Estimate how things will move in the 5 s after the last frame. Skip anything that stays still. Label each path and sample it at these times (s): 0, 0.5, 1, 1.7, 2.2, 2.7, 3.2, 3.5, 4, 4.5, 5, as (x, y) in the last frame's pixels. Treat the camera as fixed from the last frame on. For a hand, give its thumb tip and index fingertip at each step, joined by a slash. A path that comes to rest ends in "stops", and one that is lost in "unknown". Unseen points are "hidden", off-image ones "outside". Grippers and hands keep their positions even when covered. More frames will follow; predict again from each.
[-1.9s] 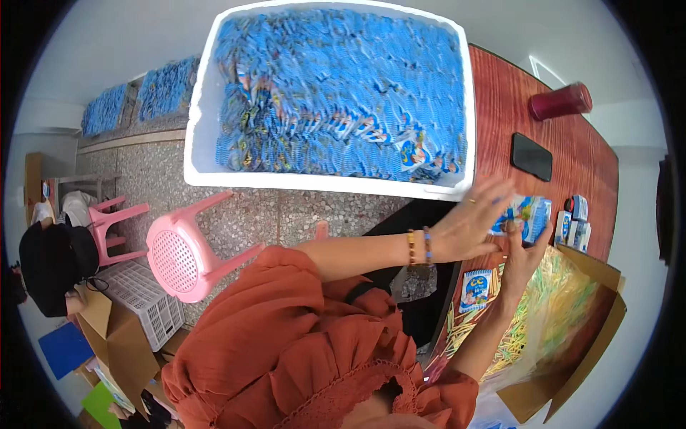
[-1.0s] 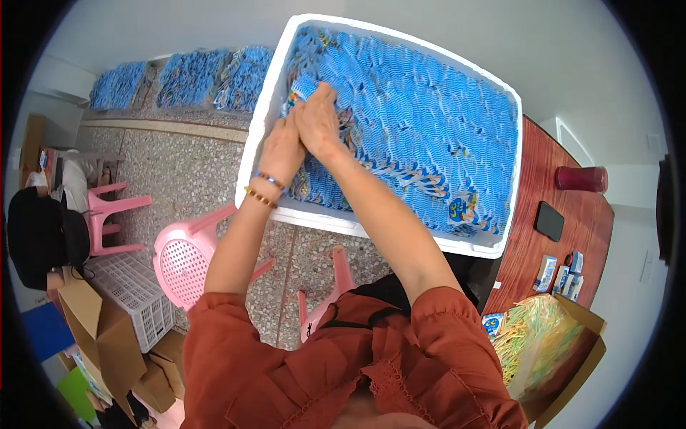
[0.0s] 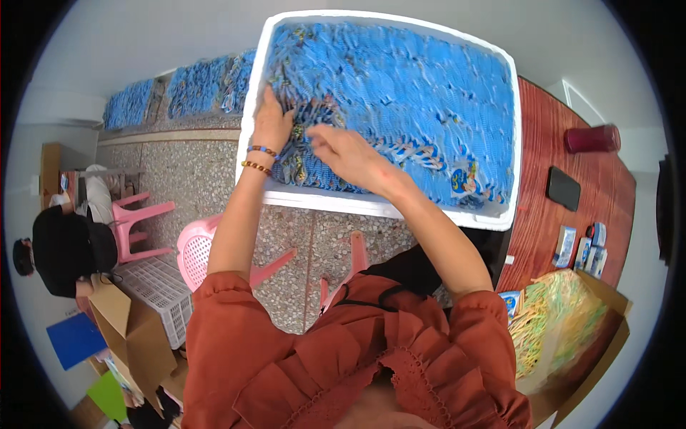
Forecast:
blue and white candy packet: (511, 305) (511, 305) (496, 300) (521, 312) (513, 327) (515, 339) (508, 339) (512, 330) (511, 326) (515, 330) (524, 358)
bunch of yellow and green candy sticks: hidden hidden hidden hidden hidden hidden hidden hidden (525, 351) (524, 358) (502, 355)
left hand: (290, 111)/(268, 86) (263, 96)/(244, 78) (501, 204)/(512, 195) (529, 302)/(527, 301) (521, 309)/(517, 311) (525, 318)/(517, 324) (519, 323)/(510, 327) (523, 312)/(516, 318) (521, 308)/(513, 316) (524, 313)/(518, 319) (537, 346)/(530, 350)
right hand: (319, 149)/(311, 131) (466, 251)/(462, 238) (500, 311)/(505, 312) (520, 322)/(517, 318) (513, 335)/(505, 337) (504, 348)/(512, 343) (501, 349)/(506, 345) (534, 353)/(528, 353) (528, 352)/(526, 351) (520, 360)/(515, 356) (511, 350)/(506, 344)

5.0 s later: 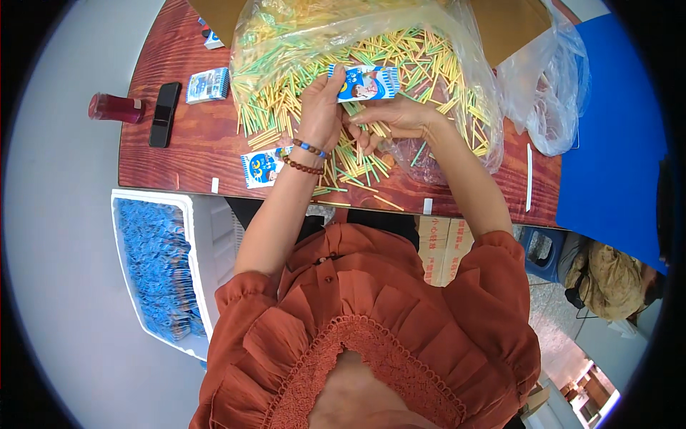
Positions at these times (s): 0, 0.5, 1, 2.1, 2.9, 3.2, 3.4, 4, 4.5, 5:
blue and white candy packet: (364, 84) (314, 75) (310, 94) (318, 97) (314, 82) (286, 82) (249, 84) (209, 100) stops
blue and white candy packet: (265, 167) (265, 167) (265, 167) (265, 167) (265, 167) (265, 167) (265, 167) (265, 167) (258, 170) (265, 148)
bunch of yellow and green candy sticks: (370, 123) (359, 93) (390, 77) (356, 75) hidden hidden hidden hidden hidden hidden
left hand: (339, 67)/(353, 73) (293, 80)/(319, 72) (280, 90)/(298, 89) (290, 93)/(309, 93) (294, 85)/(312, 73) (273, 90)/(281, 76) (239, 104)/(248, 88) (207, 121)/(206, 121) (252, 154)/(248, 143) (260, 131)/(262, 131)
right hand: (354, 113)/(352, 121) (362, 80)/(342, 86) (380, 69)/(356, 67) (343, 79)/(325, 73) (326, 90)/(331, 61) (312, 83)/(306, 80) (269, 70)/(265, 73) (242, 80)/(245, 74) (290, 150)/(296, 144) (293, 124)/(294, 129)

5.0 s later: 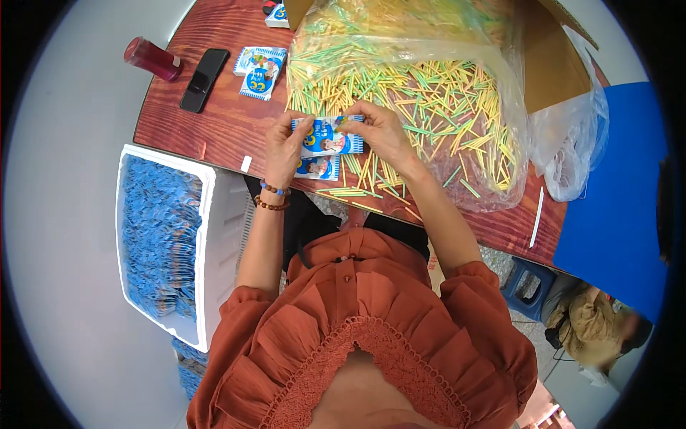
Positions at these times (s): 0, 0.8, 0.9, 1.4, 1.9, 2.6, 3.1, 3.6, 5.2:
blue and white candy packet: (329, 136) (324, 132) (333, 127) (358, 125) (373, 128) (376, 129) (368, 129) (369, 128) (368, 115)
bunch of yellow and green candy sticks: hidden hidden hidden hidden hidden hidden (487, 89) (501, 95) (400, 100)
left hand: (311, 120)/(312, 120) (297, 111)/(304, 122) (310, 107)/(316, 112) (333, 114)/(340, 116) (344, 113)/(357, 124) (342, 118)/(357, 132) (338, 121)/(352, 133) (340, 119)/(353, 132) (338, 109)/(358, 107)
right hand: (347, 121)/(345, 126) (341, 121)/(337, 106) (349, 118)/(346, 119) (370, 116)/(366, 124) (383, 145)/(376, 128) (451, 102)/(448, 94) (481, 92)/(487, 96) (496, 93)/(493, 95) (416, 86)/(390, 66)

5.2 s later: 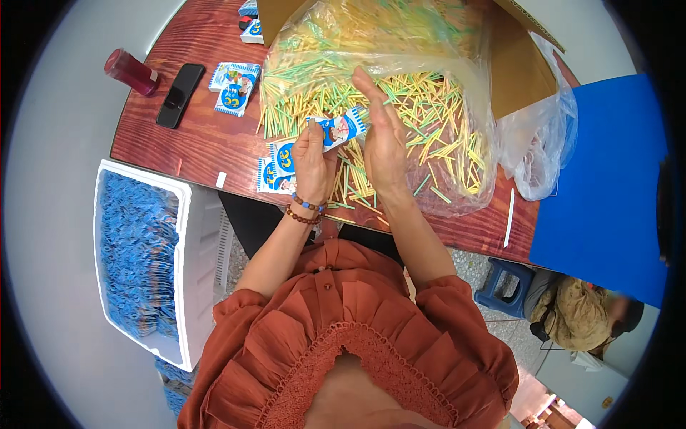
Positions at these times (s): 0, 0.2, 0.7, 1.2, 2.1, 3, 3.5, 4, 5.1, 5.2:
blue and white candy packet: (338, 130) (326, 124) (269, 115) (236, 99) stops
blue and white candy packet: (285, 157) (285, 157) (285, 157) (285, 157) (293, 134) (319, 137) (335, 142) (332, 139) (331, 146) (327, 145)
left hand: (309, 124)/(328, 122) (302, 121)/(320, 117) (261, 126)/(272, 113) (230, 122)/(232, 116) (248, 134)/(250, 127) (298, 131)/(299, 123) (307, 134)/(309, 131) (296, 131)/(308, 135) (297, 136)/(308, 147) (294, 137)/(305, 146)
right hand: (383, 99)/(358, 82) (364, 107)/(359, 78) (290, 107)/(284, 105) (255, 82)/(258, 78) (311, 139)/(315, 119) (333, 128)/(331, 127) (343, 137)/(343, 140) (370, 128)/(364, 123) (448, 107)/(452, 108) (449, 109)/(456, 114)

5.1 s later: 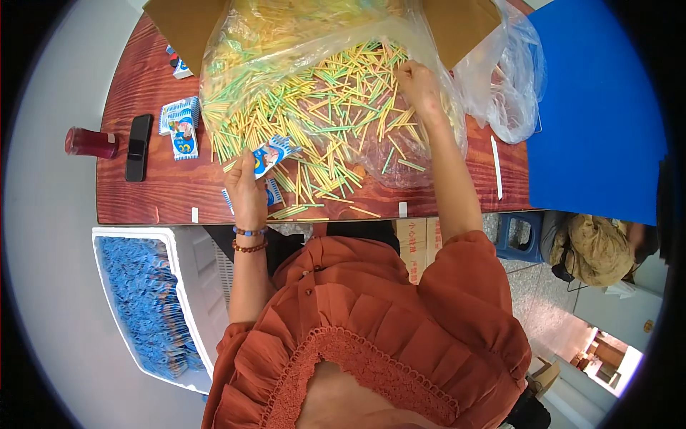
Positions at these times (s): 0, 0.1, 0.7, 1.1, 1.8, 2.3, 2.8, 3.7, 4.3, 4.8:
blue and white candy packet: (268, 157) (265, 157) (260, 155) (259, 157) (263, 156) (259, 157) (262, 156) (280, 122) (256, 108) (248, 97)
bunch of yellow and green candy sticks: hidden hidden hidden hidden (388, 84) (381, 86) (400, 91) (362, 93) (348, 91) (302, 118)
left hand: (246, 153)/(260, 159) (244, 155)/(257, 160) (238, 155)/(251, 154) (235, 157)/(249, 157) (239, 156)/(252, 156) (236, 158)/(249, 157) (239, 157)/(251, 155) (258, 125)/(271, 129) (249, 117)/(265, 116) (240, 115)/(261, 115)
right hand: (394, 72)/(400, 72) (397, 74)/(408, 76) (382, 77)/(393, 82) (358, 81)/(385, 81) (385, 94)/(394, 82) (373, 98)/(396, 89) (398, 96)/(407, 92) (355, 95)/(347, 95) (343, 85)/(324, 92) (295, 119)/(284, 111)

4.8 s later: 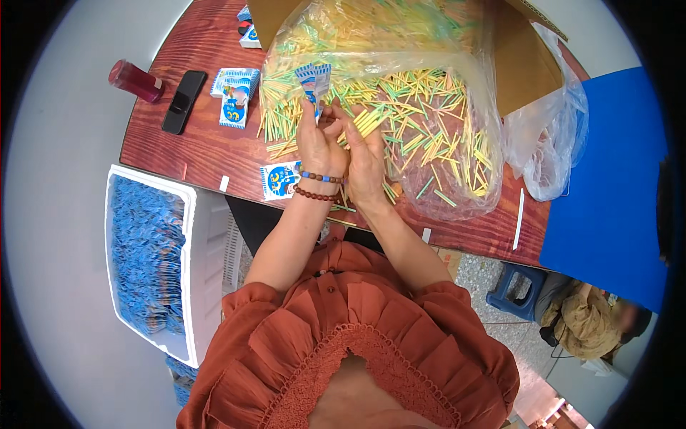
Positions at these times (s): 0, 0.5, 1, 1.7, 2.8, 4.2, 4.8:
blue and white candy packet: (314, 88) (318, 109) (331, 119) (328, 116) (276, 101) (232, 107) (232, 107)
bunch of yellow and green candy sticks: (362, 124) (413, 98) (376, 96) (362, 102) hidden hidden hidden
left hand: (301, 102)/(321, 108) (294, 109)/(311, 103) (305, 115)/(319, 113) (304, 113)/(319, 108) (258, 117)/(271, 101) (227, 138)/(223, 133) (269, 169)/(262, 158)
right hand: (356, 123)/(347, 112) (390, 92)/(367, 86) (357, 92)/(340, 92) (346, 102)/(335, 80) (290, 98)/(288, 92) unknown

